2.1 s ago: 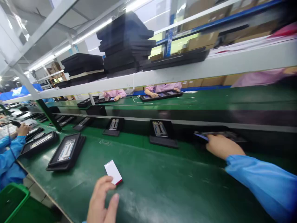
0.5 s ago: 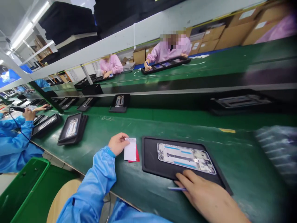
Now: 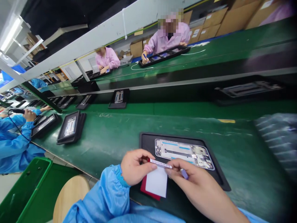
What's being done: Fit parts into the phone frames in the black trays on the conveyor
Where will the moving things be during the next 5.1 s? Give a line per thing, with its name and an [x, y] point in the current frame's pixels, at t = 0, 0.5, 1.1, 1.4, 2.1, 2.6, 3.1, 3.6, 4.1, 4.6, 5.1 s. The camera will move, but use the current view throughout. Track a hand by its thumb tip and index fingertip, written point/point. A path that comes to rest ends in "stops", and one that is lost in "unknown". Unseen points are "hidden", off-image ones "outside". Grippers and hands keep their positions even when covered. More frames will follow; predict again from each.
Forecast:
purple pry tool: [184, 173] [234, 192] [217, 185] [215, 184] [175, 139] [175, 141] [174, 143] [247, 137] outside outside outside
white and red sticker sheet: [155, 180] [166, 189] [167, 195] [166, 196] [121, 141] [121, 141] [118, 140] [117, 135] stops
black tray with phone frame: [182, 159] [182, 159] [182, 159] [182, 159] [182, 159] [182, 159] [182, 159] [182, 159] [174, 157] [193, 168] [202, 175]
left hand: [159, 164]/[155, 160] [167, 170]/[164, 170] [167, 172]/[165, 174] [167, 173]/[164, 173] [118, 133]/[115, 131] [117, 133]/[114, 131] [116, 132]/[112, 129] [131, 142]/[126, 134] [144, 147]/[146, 142] [148, 151]/[157, 146] [154, 151]/[162, 147]
right hand: [162, 166]/[162, 169] [194, 182]/[184, 176] [184, 176]/[180, 176] [182, 175]/[178, 175] [161, 142]/[165, 148] [162, 144]/[164, 147] [161, 144]/[163, 147] unknown

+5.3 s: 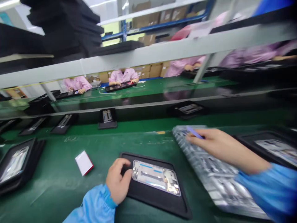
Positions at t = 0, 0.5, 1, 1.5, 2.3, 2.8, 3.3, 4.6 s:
purple pry tool: [188, 134] [155, 181] [153, 202] [159, 171] [153, 182] [154, 184] [155, 182] [176, 173]
black tray with phone frame: [154, 184] [144, 178] stops
thin black flex cable: hidden [144, 179] [143, 185] [150, 173] [152, 186] stops
left hand: [129, 170]/[131, 165] [143, 183]/[139, 176] [145, 191]/[141, 182] [142, 179]/[143, 166] [149, 197]/[146, 177] [149, 196]/[146, 176] [148, 195]/[144, 175] [147, 195]/[144, 175]

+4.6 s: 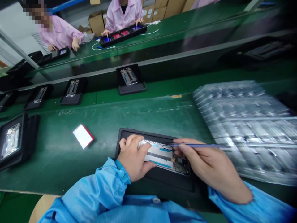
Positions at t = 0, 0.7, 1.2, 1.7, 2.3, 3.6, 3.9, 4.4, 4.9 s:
purple pry tool: [197, 146] [186, 151] [189, 149] [191, 151] [184, 155] [158, 159] [122, 93] [146, 64] [159, 74]
black tray with phone frame: [155, 160] [155, 160] [155, 160] [155, 160] [155, 160] [146, 137] [118, 85] [116, 78] [116, 78]
black tray with phone frame: [130, 79] [130, 79] [130, 79] [130, 79] [130, 79] [130, 79] [130, 79] [157, 59] [158, 66]
left hand: [154, 164]/[150, 145] [154, 164]/[151, 147] [154, 164]/[151, 147] [154, 164]/[151, 147] [154, 164]/[151, 147] [110, 132]/[111, 125] [103, 130]/[102, 125] [110, 130]/[112, 125] [75, 139]/[72, 136]
right hand: [180, 145]/[177, 151] [169, 146]/[166, 146] [172, 145]/[168, 145] [172, 146]/[168, 146] [169, 148]/[165, 148] [166, 149]/[160, 150] [127, 91]/[128, 88] [132, 75]/[133, 69] [160, 77]/[162, 72]

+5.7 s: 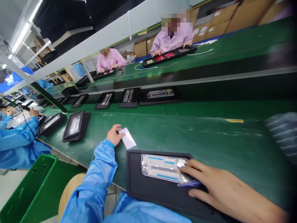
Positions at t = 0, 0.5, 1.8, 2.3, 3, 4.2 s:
purple pry tool: [189, 184] [215, 185] [249, 195] [250, 194] [222, 146] [172, 147]
white and red sticker sheet: [127, 139] [147, 168] [188, 203] [188, 204] [131, 142] [120, 135]
black tray with phone frame: [165, 181] [183, 174] [175, 170] stops
left hand: [124, 134]/[121, 126] [144, 154]/[141, 149] [192, 183]/[191, 182] [193, 183]/[192, 183] [126, 132]/[124, 131] [117, 129]/[114, 127]
right hand: [191, 183]/[179, 170] [205, 175]/[198, 166] [209, 179]/[203, 189] [210, 178]/[206, 191] [199, 142]/[199, 151] [157, 149]/[161, 156]

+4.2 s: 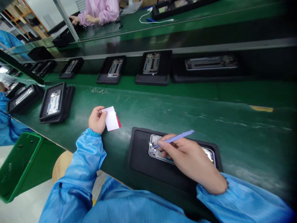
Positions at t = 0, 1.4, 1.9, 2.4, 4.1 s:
purple pry tool: [176, 138] outside outside outside hidden
black tray with phone frame: [174, 160] [174, 160] [176, 161] [191, 162] [206, 194]
left hand: [107, 111]/[104, 108] [103, 112]/[97, 106] [144, 133]/[145, 127] [157, 138]/[162, 133] [191, 161]/[196, 156]
right hand: [157, 139]/[159, 145] outside/[292, 200] outside outside outside

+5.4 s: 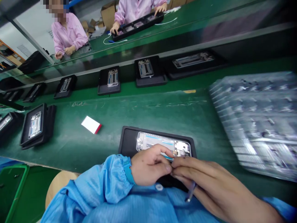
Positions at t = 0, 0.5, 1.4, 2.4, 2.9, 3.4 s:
purple pry tool: [191, 191] [192, 182] [162, 145] [225, 137] [195, 141] [191, 142]
thin black flex cable: [168, 158] [171, 151] [160, 134] [164, 149] stops
left hand: [174, 169]/[173, 157] [162, 152]/[166, 145] [153, 144]/[158, 134] stops
right hand: [184, 173]/[172, 170] [184, 161]/[175, 156] [172, 139]/[164, 137] [199, 137]/[183, 131] [176, 138]/[173, 140] [173, 139]/[171, 140]

